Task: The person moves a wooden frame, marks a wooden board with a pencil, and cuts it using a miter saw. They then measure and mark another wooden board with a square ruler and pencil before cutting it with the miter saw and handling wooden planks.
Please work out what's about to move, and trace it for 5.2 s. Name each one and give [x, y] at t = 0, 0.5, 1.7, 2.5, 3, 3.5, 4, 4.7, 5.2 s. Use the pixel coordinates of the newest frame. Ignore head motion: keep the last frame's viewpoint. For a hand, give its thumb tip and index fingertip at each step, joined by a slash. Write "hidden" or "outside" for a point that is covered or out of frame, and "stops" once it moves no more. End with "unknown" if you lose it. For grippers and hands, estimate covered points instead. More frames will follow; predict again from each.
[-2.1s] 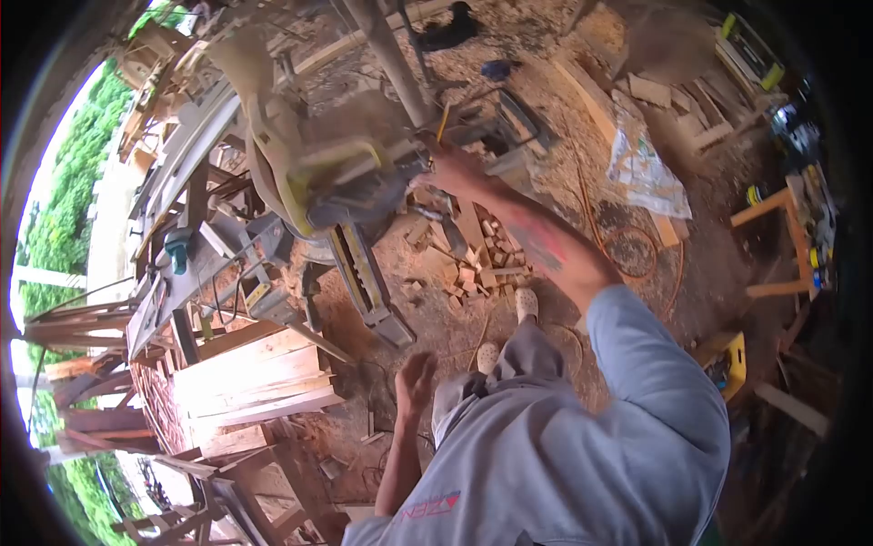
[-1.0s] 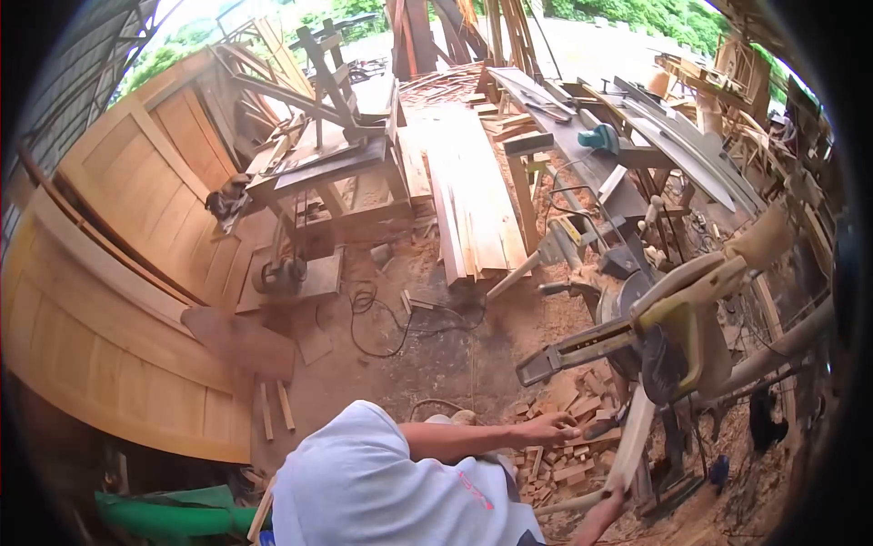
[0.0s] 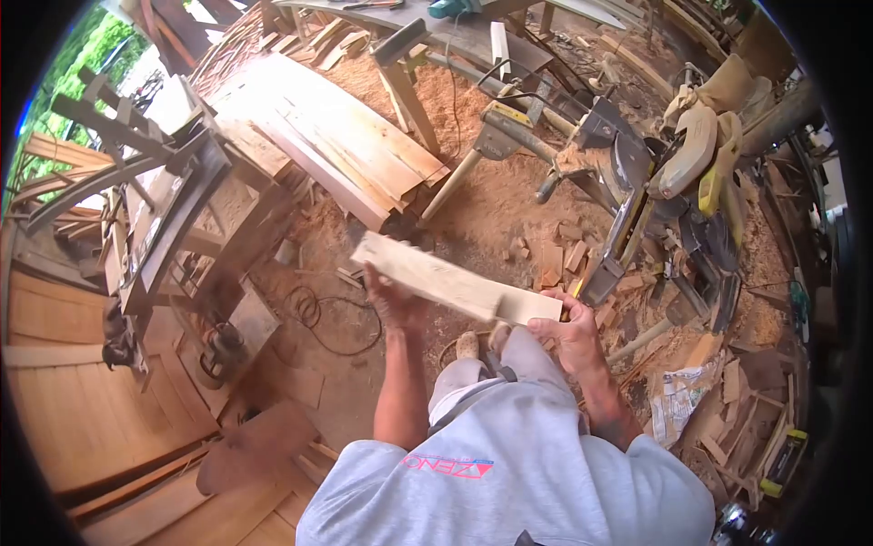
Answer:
wooden board with a dark split: [431, 277] [390, 171] [437, 94] [476, 70] [453, 55] [499, 89] [595, 147] [623, 134] [628, 145]
plain pale wooden board: [516, 304] [513, 162] [482, 134] [536, 149] [552, 139] stops
yellow pencil: [574, 289] hidden [524, 172] hidden hidden hidden [635, 208] [739, 257] [738, 215]
left hand: [365, 261]/[388, 235] [335, 140]/[373, 129] [434, 65]/[446, 73] [458, 41]/[475, 43] [469, 39]/[497, 36] [486, 47]/[508, 65] [575, 126]/[576, 114] [602, 132]/[604, 114] [611, 147]/[613, 136]
right hand: [535, 317]/[541, 295] [542, 187]/[540, 185] [489, 167]/[499, 171] [527, 175]/[533, 176] [543, 154]/[545, 164] [541, 141]/[534, 146] [632, 190]/[629, 199] [704, 220]/[739, 217] [718, 251]/[731, 223]

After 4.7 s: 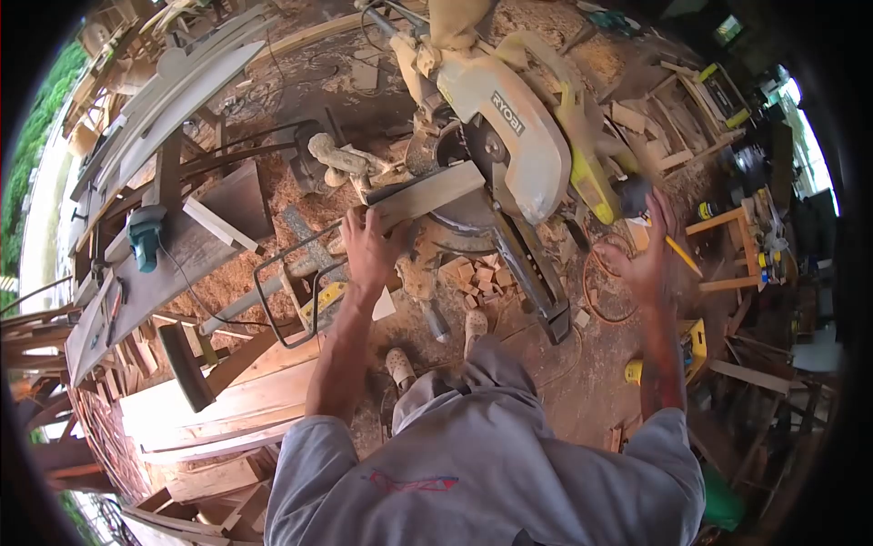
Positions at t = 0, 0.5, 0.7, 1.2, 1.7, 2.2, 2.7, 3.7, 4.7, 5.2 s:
wooden board with a dark split: [420, 197] [431, 190] [441, 187] [444, 184] [441, 186] [439, 187] [440, 187] [428, 195] [448, 192] [458, 212]
yellow pencil: [682, 255] [608, 139] [624, 69] [622, 99] [628, 115] [621, 134] [602, 157] [748, 97] [735, 47] [609, 176]
Ryobi miter saw: [514, 136] [516, 125] [535, 102] [530, 112] [523, 117] [519, 125] [510, 139] [532, 80] [537, 55] [529, 63]
left hand: [404, 223]/[382, 204] [422, 217]/[410, 204] [431, 211]/[422, 196] [444, 202]/[437, 180] [440, 205]/[433, 182] [443, 205]/[435, 179] [440, 203]/[437, 181] [427, 221]/[382, 198] [442, 221]/[402, 196] [461, 242]/[429, 211]
right hand: [611, 230]/[647, 194] [623, 203]/[614, 163] [650, 153]/[645, 98] [652, 176]/[639, 123] [648, 192]/[641, 137] [637, 210]/[630, 157] [612, 227]/[607, 184] [698, 87]/[683, 75] [661, 23]/outside [565, 183]/[571, 172]

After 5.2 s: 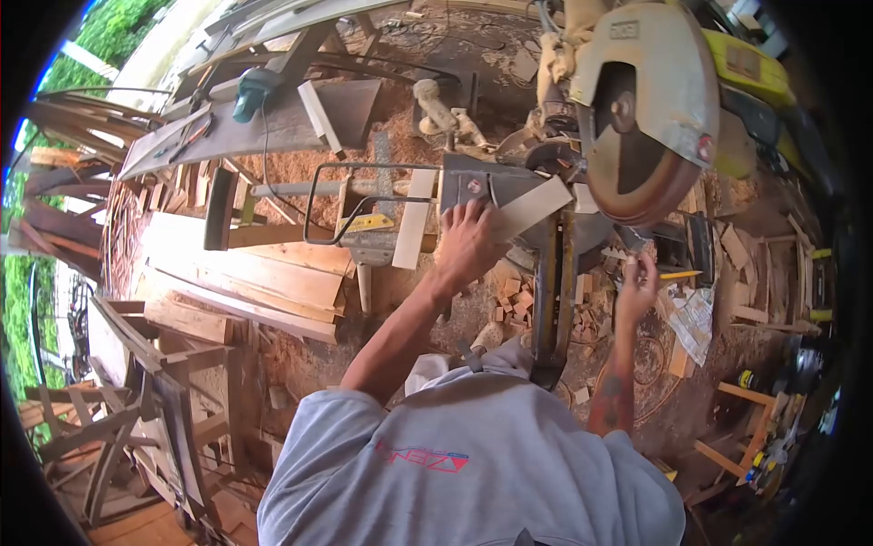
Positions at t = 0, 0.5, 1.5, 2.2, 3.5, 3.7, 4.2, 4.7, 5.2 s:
wooden board with a dark split: [518, 216] [439, 289] [396, 259] [368, 241] [411, 234] [436, 242] [390, 193] [382, 191] [363, 212]
long thick pale wooden board: [314, 111] [314, 111] [314, 111] [320, 119] [314, 162] [357, 198] [346, 191] [326, 190] [337, 173]
yellow pencil: [678, 274] [662, 286] [614, 319] [394, 215] [469, 210] [491, 208] [429, 155] [408, 142] [408, 208]
left hand: [505, 243]/[493, 199] [407, 322]/[449, 313] [427, 319]/[427, 285] [323, 127]/[328, 140] [271, 221]/[267, 195] [301, 233]/[302, 207] [314, 209]/[319, 181] [312, 206]/[305, 173] [354, 218]/[371, 210]
right hand: [634, 254]/[646, 249] [573, 208]/[613, 201] [552, 336]/[556, 328] [349, 259]/[361, 253] [402, 260]/[440, 234] [441, 271]/[466, 228] [407, 218]/[414, 173] [407, 204]/[410, 172] [351, 247]/[380, 233]

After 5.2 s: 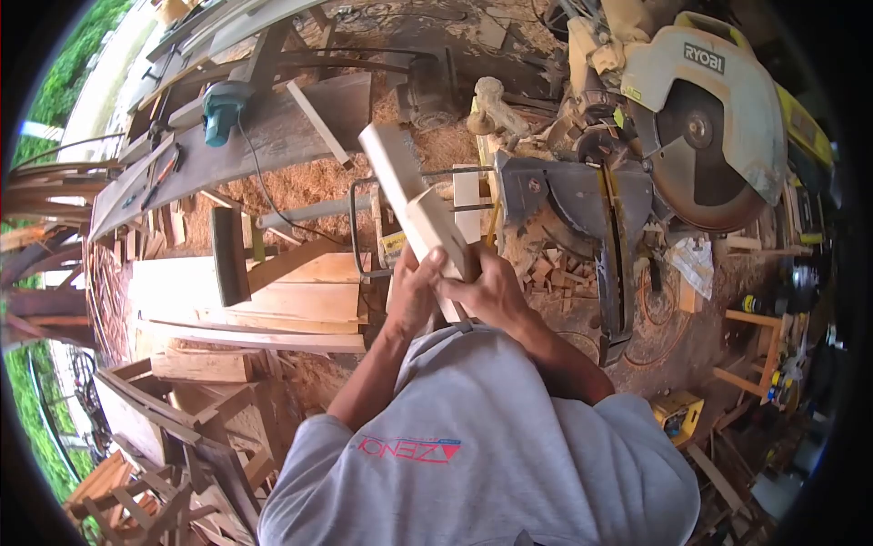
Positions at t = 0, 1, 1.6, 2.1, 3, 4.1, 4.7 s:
wooden board with a dark split: [441, 236] [430, 238] [421, 255] [538, 329] [543, 297] hidden hidden
long thick pale wooden board: [405, 198] [385, 189] [376, 196] [356, 247] [405, 201] [404, 205] [406, 210]
try square with yellow handle: [397, 239] [397, 239] [397, 239] [397, 239] [397, 239] [360, 292] [264, 263]
yellow pencil: [492, 225] [463, 228] [544, 282] [588, 314] hidden [574, 311] [409, 148]
left hand: [440, 249]/[442, 231] [439, 231]/[420, 195] [405, 230]/[407, 222] [358, 279]/[361, 263] [390, 194]/[396, 176] [410, 290]/[400, 268] [290, 304]/[294, 281]
right hand: [441, 280]/[460, 255] [445, 271]/[437, 270] [424, 309]/[436, 268] [549, 353]/[552, 332] [537, 303]/[547, 299] [533, 347]/[534, 337] [422, 214]/[403, 184]

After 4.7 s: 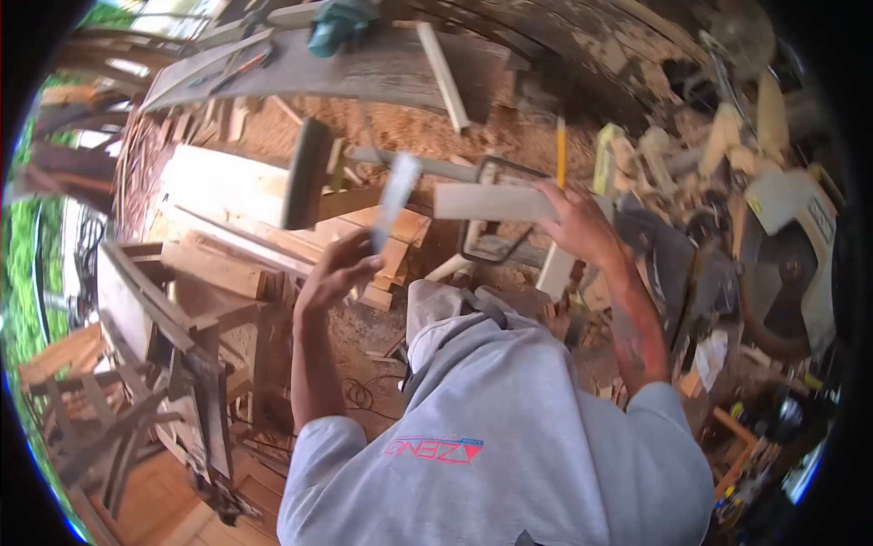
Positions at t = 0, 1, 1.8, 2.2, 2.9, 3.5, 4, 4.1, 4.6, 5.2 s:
long thick pale wooden board: [516, 203] [515, 189] [515, 208] [523, 214] [530, 225] [527, 227] [516, 234] [521, 231] stops
try square with yellow handle: [389, 212] [415, 358] [418, 337] [412, 303] [408, 270] [404, 272] [407, 238] [419, 228] [456, 221] [452, 220]
yellow pencil: [561, 153] [595, 174] [591, 192] [598, 207] [601, 214] [599, 213] [615, 206] [624, 197] [563, 159] [568, 161]
left hand: [384, 262]/[387, 234] [430, 361]/[420, 335] [429, 346]/[416, 321] [419, 316]/[408, 293] [415, 285]/[407, 258] [407, 287]/[399, 260] [410, 259]/[409, 229] [417, 247]/[417, 217] [444, 235]/[452, 207] [439, 232]/[442, 214]
right hand: [546, 222]/[541, 184] [543, 219]/[543, 187] [535, 232]/[544, 196] [535, 238]/[548, 199] [535, 247]/[550, 203] [536, 242]/[551, 202] [536, 243]/[558, 193] [547, 220]/[562, 185] [526, 213]/[528, 201] [526, 211]/[531, 201]

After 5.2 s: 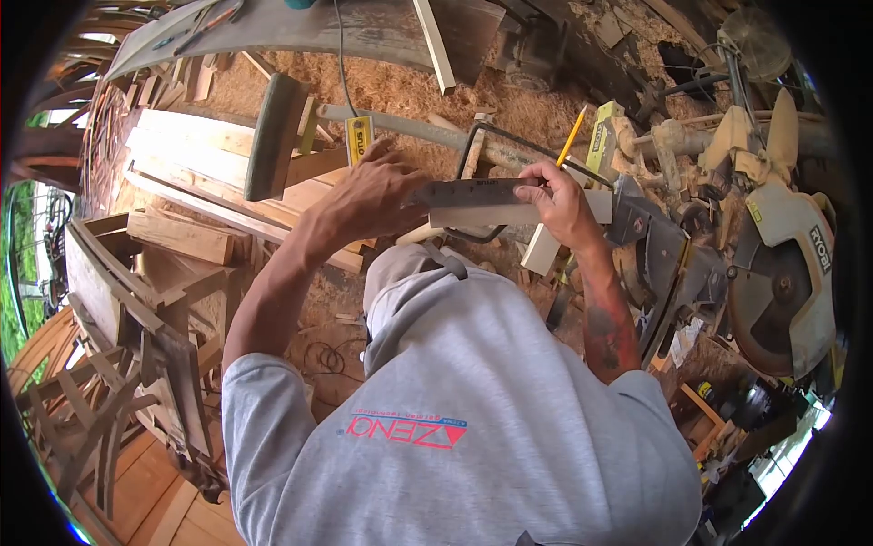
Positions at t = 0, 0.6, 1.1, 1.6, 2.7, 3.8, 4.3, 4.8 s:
long thick pale wooden board: [518, 212] [519, 211] [519, 211] [516, 213] [514, 199] [499, 197] [510, 215] [507, 215]
try square with yellow handle: [439, 192] [434, 194] [436, 197] [443, 197] [454, 183] [445, 178] [457, 197] [454, 196]
yellow pencil: [572, 138] [604, 248] [554, 305] [540, 183] [563, 172] [555, 170] [584, 189] [598, 217]
left hand: [424, 206]/[428, 185] [420, 206]/[424, 190] [419, 216]/[437, 175] [427, 210]/[446, 168] [426, 198]/[418, 181] stops
right hand: [521, 186]/[527, 176] [657, 272]/[614, 245] [552, 291]/[532, 319] [514, 201]/[523, 176] [536, 191]/[540, 162] [522, 189]/[530, 164] [569, 181]/[566, 182] [594, 189]/[576, 181]

